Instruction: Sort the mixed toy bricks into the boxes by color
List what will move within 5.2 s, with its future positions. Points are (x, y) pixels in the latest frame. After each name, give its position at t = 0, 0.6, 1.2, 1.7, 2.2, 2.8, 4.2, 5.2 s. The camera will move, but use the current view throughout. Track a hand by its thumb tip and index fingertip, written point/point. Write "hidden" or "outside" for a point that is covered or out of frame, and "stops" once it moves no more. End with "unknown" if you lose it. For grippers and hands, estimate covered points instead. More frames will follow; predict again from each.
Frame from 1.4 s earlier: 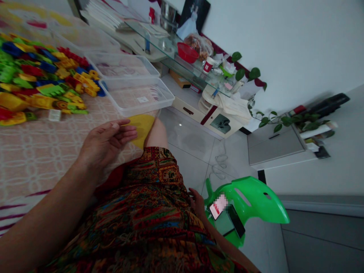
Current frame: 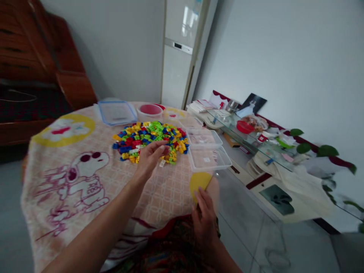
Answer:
left hand: (167, 146)/(167, 143) (153, 135)/(157, 130) (152, 142)/(156, 139) (159, 148)/(163, 145) (163, 157)/(164, 151) (156, 145)/(158, 142) (159, 148)/(162, 144) (161, 146)/(162, 145)
right hand: (198, 208)/(195, 192) (177, 165)/(171, 157) (170, 152)/(165, 148) (173, 156)/(167, 155) (174, 156)/(169, 155) (170, 157)/(166, 158) (172, 158)/(170, 162) (175, 154)/(170, 153)

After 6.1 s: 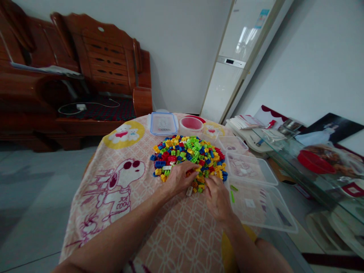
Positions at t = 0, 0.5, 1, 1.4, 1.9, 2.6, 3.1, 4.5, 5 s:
right hand: (209, 186)/(202, 180) (207, 184)/(201, 180) (206, 188)/(200, 189) (208, 189)/(201, 185) (212, 185)/(205, 182) (213, 185)/(208, 188) (199, 192)/(198, 194) (198, 190)/(193, 186) (200, 189)/(197, 188)

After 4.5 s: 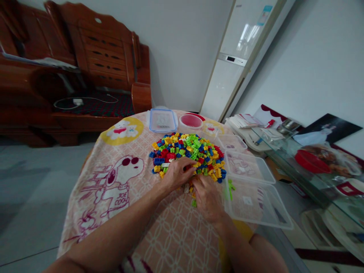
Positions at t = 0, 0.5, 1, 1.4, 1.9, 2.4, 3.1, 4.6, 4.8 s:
green toy brick: hidden hidden hidden hidden (229, 182) (232, 188) (236, 198) stops
green toy brick: hidden hidden hidden hidden hidden hidden hidden (206, 177) (229, 178)
left hand: (195, 167)/(198, 165) (195, 167)/(197, 164) (195, 166)/(197, 164) (195, 167)/(197, 164) (196, 169)/(199, 166) (194, 166)/(197, 164) (183, 156)/(186, 154) stops
right hand: (197, 187)/(191, 183) (199, 186)/(195, 186) (195, 186)/(191, 184) (197, 186)/(193, 186) (230, 178)/(224, 177) (220, 179)/(214, 176) (185, 185)/(180, 177) (205, 178)/(206, 178) (226, 177)/(228, 178)

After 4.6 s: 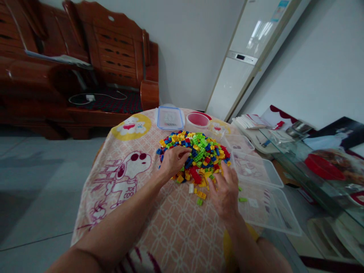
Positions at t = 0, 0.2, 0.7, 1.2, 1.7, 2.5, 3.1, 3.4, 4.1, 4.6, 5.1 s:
green toy brick: (212, 177) (236, 178) (239, 195) (239, 195) hidden hidden hidden hidden hidden hidden hidden
small yellow toy brick: hidden hidden hidden hidden hidden (180, 179) (177, 197) stops
left hand: (188, 153)/(192, 152) (188, 153)/(192, 152) (189, 153)/(192, 153) (189, 153)/(192, 152) (189, 153)/(192, 152) (189, 152)/(192, 151) (185, 150)/(189, 149) (186, 151)/(190, 150) (183, 152)/(186, 151) (184, 165)/(185, 161) (193, 161)/(195, 163)
right hand: (212, 178)/(212, 178) (233, 178)/(234, 179) (209, 190)/(206, 192) (197, 202)/(195, 205) (217, 185)/(215, 187) (193, 190)/(187, 180) (182, 188)/(178, 180) (178, 192)/(172, 185) (211, 181)/(205, 180) (237, 179)/(234, 179) (212, 180)/(207, 178)

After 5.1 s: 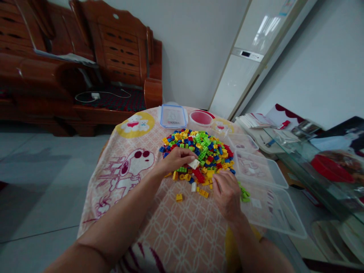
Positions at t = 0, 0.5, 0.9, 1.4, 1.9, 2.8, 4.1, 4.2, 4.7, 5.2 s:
white toy brick: (194, 164) (201, 174) (207, 172) (207, 171) (208, 171) (204, 175) (209, 182) stops
green toy brick: hidden hidden hidden hidden hidden (202, 163) (244, 185) (242, 184) hidden hidden
wide green toy brick: (182, 169) hidden hidden hidden hidden hidden (185, 169) (185, 169) (207, 181) (238, 170)
left hand: (196, 159)/(198, 161) (207, 170)/(205, 173) (205, 177)/(210, 170) (207, 173)/(209, 170) (207, 172)/(209, 171) (203, 164)/(201, 161) (182, 172)/(184, 168) (183, 171)/(185, 167) (209, 172)/(207, 170) (208, 167)/(206, 165)
right hand: (215, 179)/(210, 177) (203, 180)/(205, 169) (207, 177)/(208, 171) (208, 177)/(209, 171) (208, 176)/(210, 170) (208, 177)/(208, 170) (242, 182)/(239, 178) (237, 180)/(234, 176) (202, 182)/(204, 171) (234, 175)/(231, 174)

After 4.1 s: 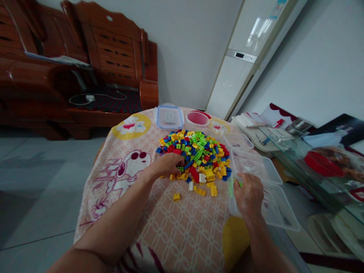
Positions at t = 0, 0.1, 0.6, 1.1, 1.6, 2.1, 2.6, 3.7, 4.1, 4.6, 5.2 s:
wide green toy brick: (181, 168) (181, 168) (201, 179) (227, 167) hidden hidden hidden hidden hidden hidden hidden
long green toy brick: hidden hidden hidden hidden hidden hidden (197, 157) (207, 169) (207, 168) (230, 189) (237, 197)
left hand: (179, 172)/(181, 168) (180, 171)/(182, 167) (205, 170)/(204, 169) (204, 166)/(202, 164) (196, 160)/(197, 160) (181, 147)/(182, 147) (196, 162)/(200, 154) (202, 171)/(210, 167) (203, 171)/(210, 167) (222, 193)/(236, 186) (227, 206)/(243, 194)
right hand: (238, 179)/(235, 176) (233, 178)/(230, 174) (198, 181)/(200, 170) (229, 173)/(226, 173) (242, 181)/(241, 185) (199, 181)/(198, 170) (193, 185)/(189, 176) (249, 182)/(244, 173) (239, 178)/(233, 173) (253, 178)/(248, 172) (253, 179)/(247, 173)

